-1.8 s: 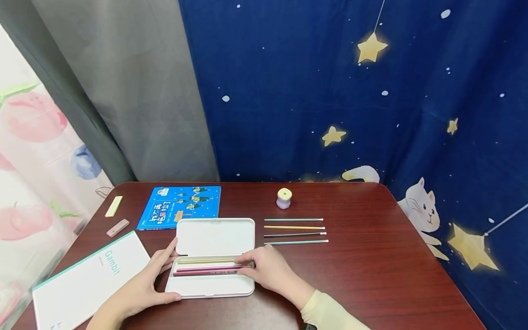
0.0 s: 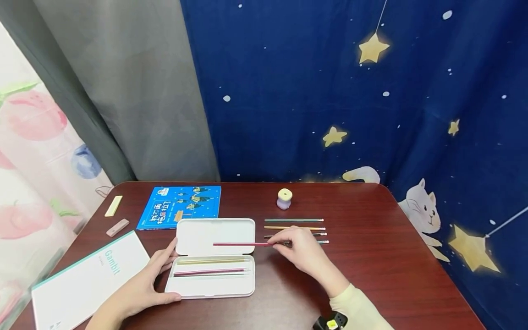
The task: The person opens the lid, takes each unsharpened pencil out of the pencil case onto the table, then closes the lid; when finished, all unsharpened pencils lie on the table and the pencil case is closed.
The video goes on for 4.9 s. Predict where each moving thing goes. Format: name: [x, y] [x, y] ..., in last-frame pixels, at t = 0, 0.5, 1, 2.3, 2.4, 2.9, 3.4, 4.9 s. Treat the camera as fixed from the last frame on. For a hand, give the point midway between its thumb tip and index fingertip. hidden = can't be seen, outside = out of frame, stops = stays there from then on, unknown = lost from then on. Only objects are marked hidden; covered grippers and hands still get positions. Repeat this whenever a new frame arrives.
red pencil: [250, 244] [282, 244] [296, 248] stops
right hand: [266, 246] [295, 246] [308, 250] [310, 251] [309, 250] [297, 233] [256, 248] [230, 268]

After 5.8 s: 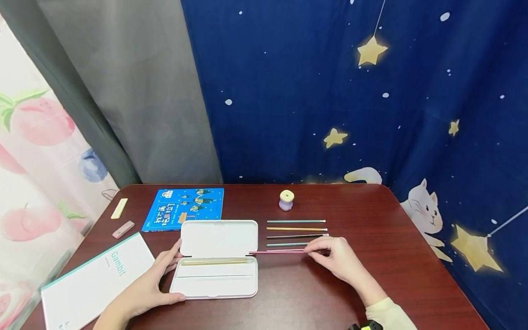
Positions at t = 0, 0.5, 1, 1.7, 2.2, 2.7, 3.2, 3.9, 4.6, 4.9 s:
pink pencil: [285, 251] [298, 257] stops
right hand: [301, 254] [315, 257] [316, 257] [316, 258] [317, 240] [279, 244] [239, 266] [233, 267] stops

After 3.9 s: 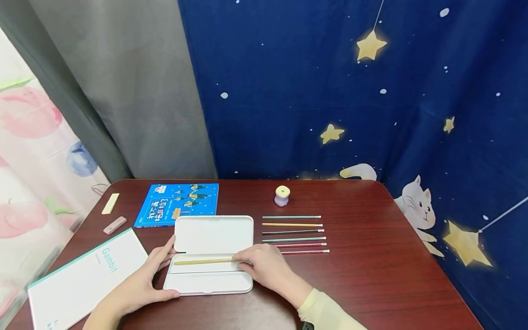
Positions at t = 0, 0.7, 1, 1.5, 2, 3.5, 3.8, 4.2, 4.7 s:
yellow pencil: [210, 261] [209, 268] [209, 268] [246, 254] [292, 252] [296, 260] stops
right hand: [229, 264] [230, 266] [231, 267] [269, 254] [311, 256] [313, 260] [310, 254] [292, 243] [240, 258]

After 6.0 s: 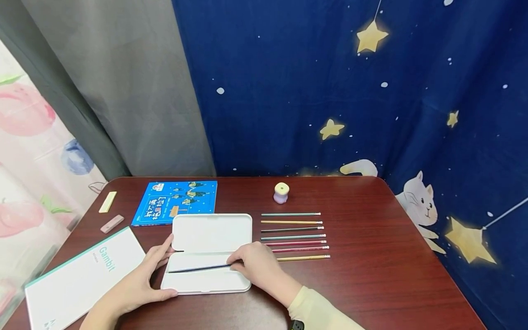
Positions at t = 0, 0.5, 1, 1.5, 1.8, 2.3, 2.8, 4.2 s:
blue and white pencil: [207, 268] [207, 265] [244, 253] [282, 255] [291, 256] [296, 261] [296, 264] [298, 266]
right hand: [224, 265] [224, 264] [261, 255] [298, 256] [308, 257] [313, 261] [312, 264] [310, 254]

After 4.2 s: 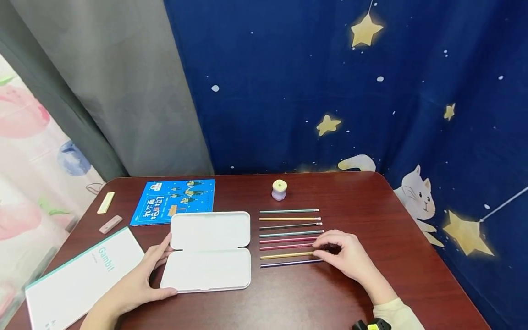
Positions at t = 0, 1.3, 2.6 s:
white pencil case: [209, 251] [206, 254] [205, 269]
right hand: [308, 251] [246, 245] [240, 287]

